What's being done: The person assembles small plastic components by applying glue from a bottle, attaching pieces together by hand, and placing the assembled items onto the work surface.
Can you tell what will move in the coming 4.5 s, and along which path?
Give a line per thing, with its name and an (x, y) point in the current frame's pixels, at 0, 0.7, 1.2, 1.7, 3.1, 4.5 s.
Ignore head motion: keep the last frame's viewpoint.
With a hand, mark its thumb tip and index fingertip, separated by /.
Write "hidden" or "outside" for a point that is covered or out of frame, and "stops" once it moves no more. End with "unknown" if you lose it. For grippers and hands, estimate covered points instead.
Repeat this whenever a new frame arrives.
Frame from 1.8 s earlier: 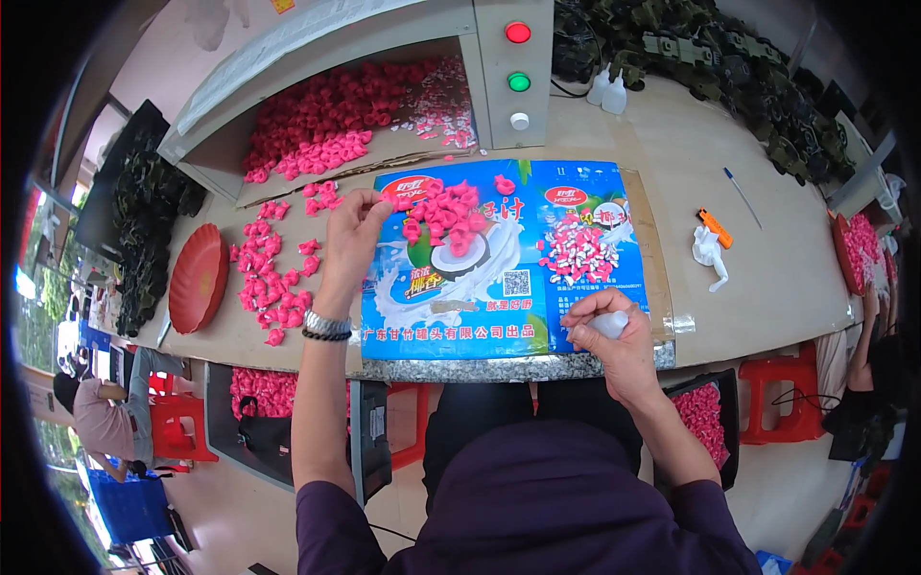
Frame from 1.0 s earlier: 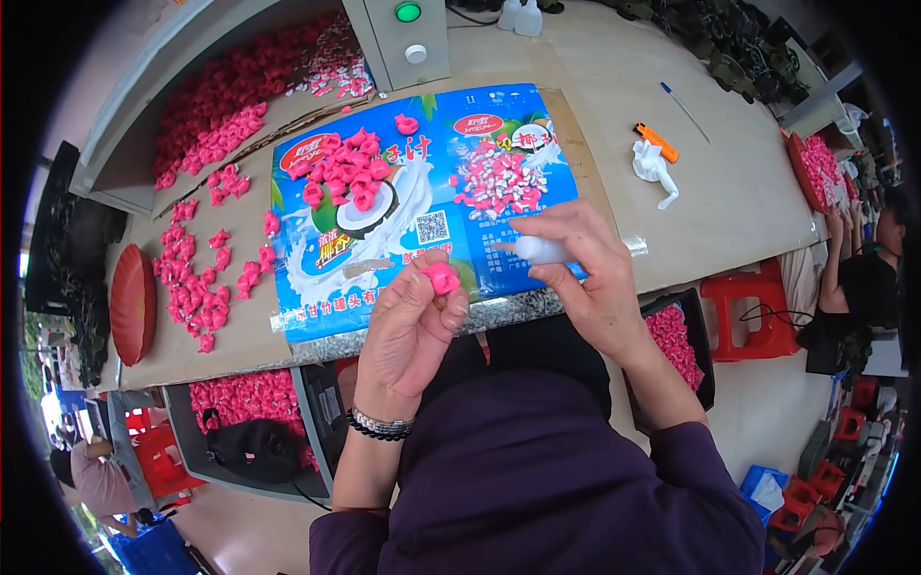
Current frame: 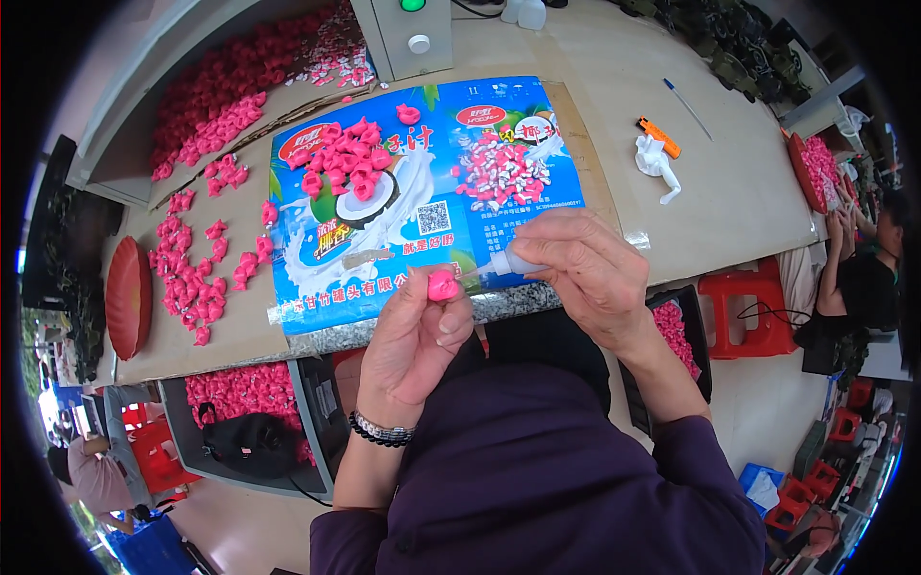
small white glue bottle: (518, 262) (524, 264) (526, 262) (521, 270) (515, 224) (527, 261)
pink plastic toy body: (443, 286) (444, 287) (435, 282) (434, 281) (410, 290) (461, 291)
left hand: (409, 266)/(453, 268) (414, 276)/(445, 270) (419, 291)/(427, 265) (429, 292)/(420, 278) (390, 296)/(405, 277) (459, 297)/(459, 281)
right hand: (530, 267)/(525, 246) (534, 268)/(530, 247) (533, 268)/(531, 244) (533, 273)/(531, 252) (522, 222)/(513, 211) (481, 296)/(483, 273)

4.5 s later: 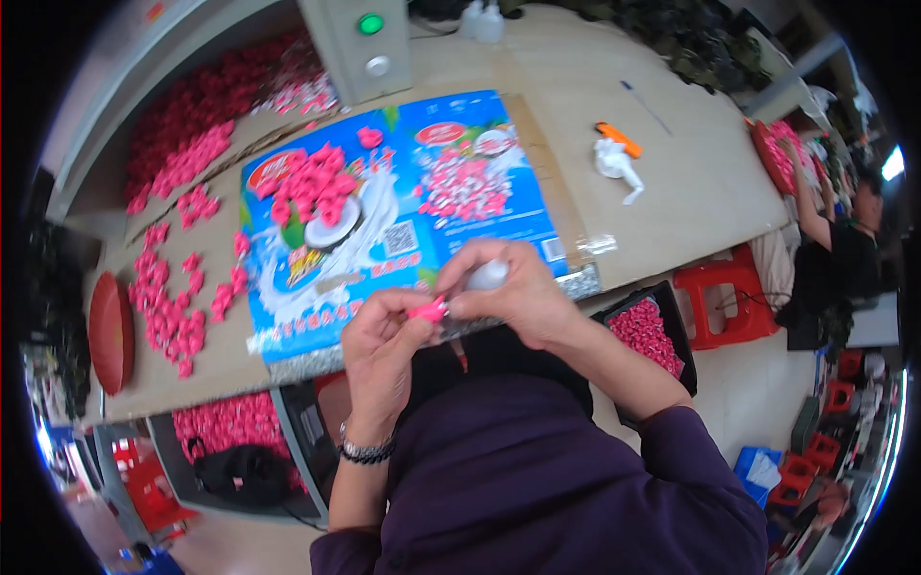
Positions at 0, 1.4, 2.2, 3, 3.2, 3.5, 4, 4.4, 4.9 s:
small white glue bottle: (488, 275) (451, 261) (460, 262) (472, 253) (459, 273) (452, 285) (453, 286) (467, 271) (465, 276)
pink plastic toy body: (426, 310) (400, 291) hidden hidden hidden hidden hidden hidden hidden
pink plastic toy body: hidden hidden (335, 215) (380, 300) (382, 316) (388, 323) (385, 319) (383, 303) (383, 307)
tiny pink and white plastic piece: (443, 308) (411, 284) hidden hidden hidden hidden hidden hidden hidden
left hand: (424, 317)/(424, 301) (402, 297)/(395, 285) (321, 218)/(337, 199) (357, 282)/(387, 293) (357, 287)/(391, 315) (359, 290)/(396, 325) (352, 289)/(394, 316) (371, 307)/(381, 300) (384, 321)/(375, 305)
right hand: (446, 313)/(446, 290) (415, 287)/(420, 264) (424, 283)/(420, 264) (478, 261)/(474, 229) (473, 273)/(465, 253) (469, 281)/(456, 266) (472, 284)/(459, 268) (482, 272)/(470, 252) (478, 277)/(467, 259)

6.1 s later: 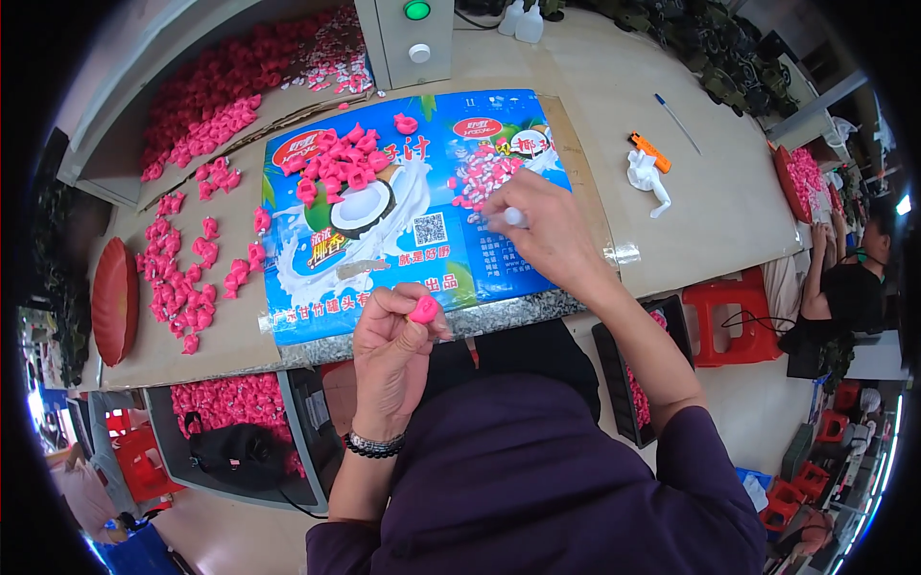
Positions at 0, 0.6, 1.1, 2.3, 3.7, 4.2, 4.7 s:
small white glue bottle: (512, 217) (504, 258) (498, 271) (489, 264) (509, 262) (492, 279) (491, 284)
pink plastic toy body: (423, 309) (421, 295) (438, 304) (371, 274) hidden hidden hidden
pink plastic toy body: hidden hidden hidden hidden (401, 287) (413, 308) (410, 308)
tiny pink and white plastic piece: hidden (445, 277) (453, 297) hidden hidden hidden hidden
left hand: (421, 320)/(413, 310) (415, 303)/(413, 288) (437, 310)/(437, 292) (374, 274)/(369, 265) (372, 278)/(406, 278) (378, 281)/(422, 306) (375, 281)/(420, 308)
right hand: (502, 219)/(502, 208) (460, 271)/(460, 263) (453, 297)/(462, 286) (447, 281)/(450, 256) (517, 268)/(515, 241) (508, 280)/(502, 261) (507, 283)/(501, 265)

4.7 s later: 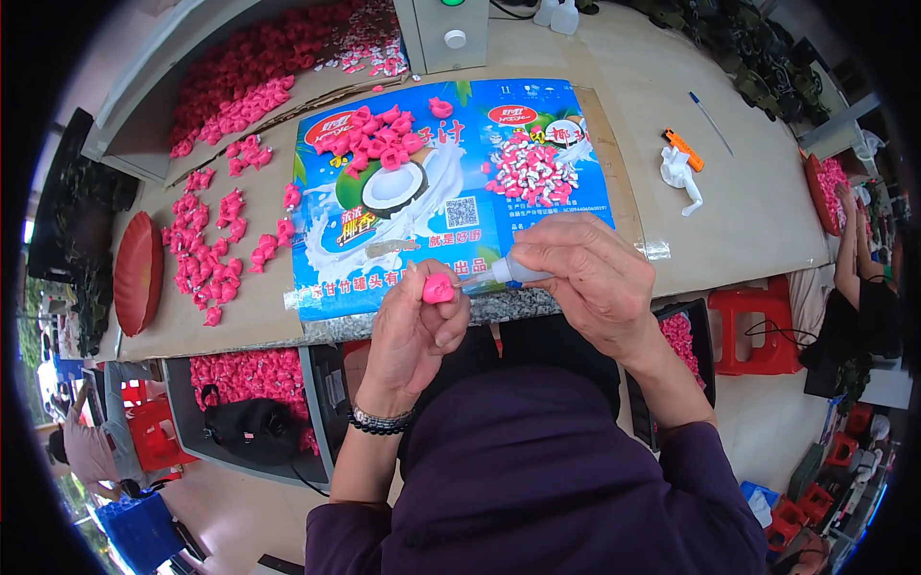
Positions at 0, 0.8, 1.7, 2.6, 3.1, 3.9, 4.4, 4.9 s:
small white glue bottle: (521, 269) (532, 262) (593, 205) (542, 214) (553, 231) (537, 269) (536, 281) (526, 267)
pink plastic toy body: (437, 289) (442, 278) (424, 279) (441, 292) (437, 295) (455, 289) (467, 296) (474, 299)
tiny pink and white plastic piece: hidden hidden hidden hidden hidden (487, 272) (481, 287) (490, 293)
left hand: (404, 260)/(447, 289) (437, 285)/(434, 269) (412, 287)/(420, 273) (427, 299)/(438, 287) (422, 299)/(435, 288) (446, 294)/(452, 280) (467, 297)/(470, 283) (474, 302)/(476, 287)
right hand: (537, 269)/(532, 249) (540, 266)/(539, 243) (565, 212)/(584, 191) (544, 214)/(545, 208) (555, 227)/(525, 223) (489, 277)/(502, 260) (486, 297)/(499, 279) (482, 306)/(499, 269)

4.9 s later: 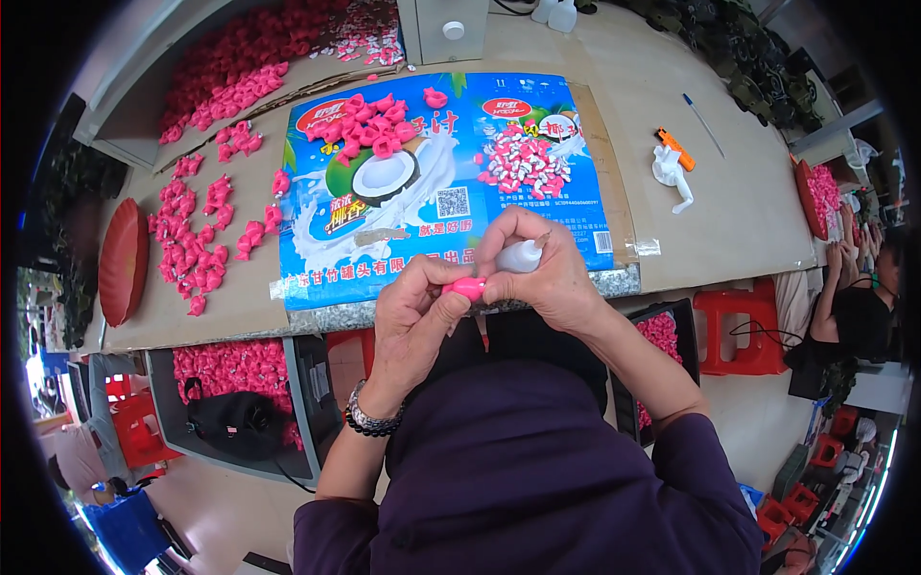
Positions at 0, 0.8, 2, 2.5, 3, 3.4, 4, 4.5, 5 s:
small white glue bottle: (518, 257) (506, 239) (538, 232) (524, 248) (526, 250) (527, 252) (524, 258) (526, 256) (589, 198)
pink plastic toy body: (465, 289) (377, 240) hidden hidden hidden hidden hidden hidden hidden
pink plastic toy body: hidden hidden (428, 254) (436, 276) (435, 281) (432, 268) (430, 272) (433, 273) (435, 279)
left hand: (465, 292)/(466, 278) (376, 242)/(375, 232) (399, 246)/(444, 243) (407, 260)/(452, 269) (403, 263)/(453, 275) (431, 278)/(434, 256) (444, 292)/(420, 267) (451, 295)/(422, 273) (433, 294)/(427, 271)
right hand: (473, 296)/(490, 259) (466, 263)/(476, 228) (544, 239)/(549, 206) (532, 252)/(531, 232) unknown

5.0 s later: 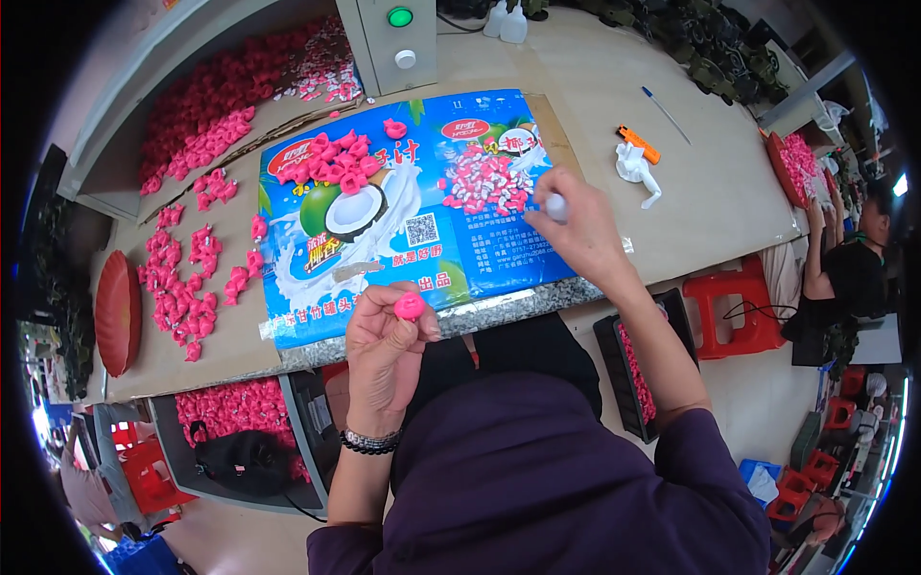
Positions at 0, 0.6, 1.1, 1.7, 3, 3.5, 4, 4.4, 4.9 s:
small white glue bottle: (554, 207) (534, 223) (516, 236) (510, 227) (493, 269) (489, 270) (485, 264) (477, 269) (502, 241)
pink plastic toy body: (410, 306) (422, 312) (426, 308) (425, 303) (446, 307) (438, 300) hidden hidden hidden
left hand: (409, 321)/(402, 300) (422, 327)/(416, 304) (422, 323)/(421, 302) (415, 313)/(417, 294) (445, 309)/(444, 291) (436, 304)/(434, 289) (253, 228)/(236, 212) (379, 185)/(337, 182) (375, 229)/(376, 199)
right hand: (535, 212)/(549, 196) (517, 228)/(514, 220) (524, 223)/(508, 221) (506, 229)/(498, 222) (454, 305)/(464, 276) (449, 299)/(458, 278) (452, 276)/(449, 258) (444, 283)/(443, 267) (480, 259)/(482, 229)

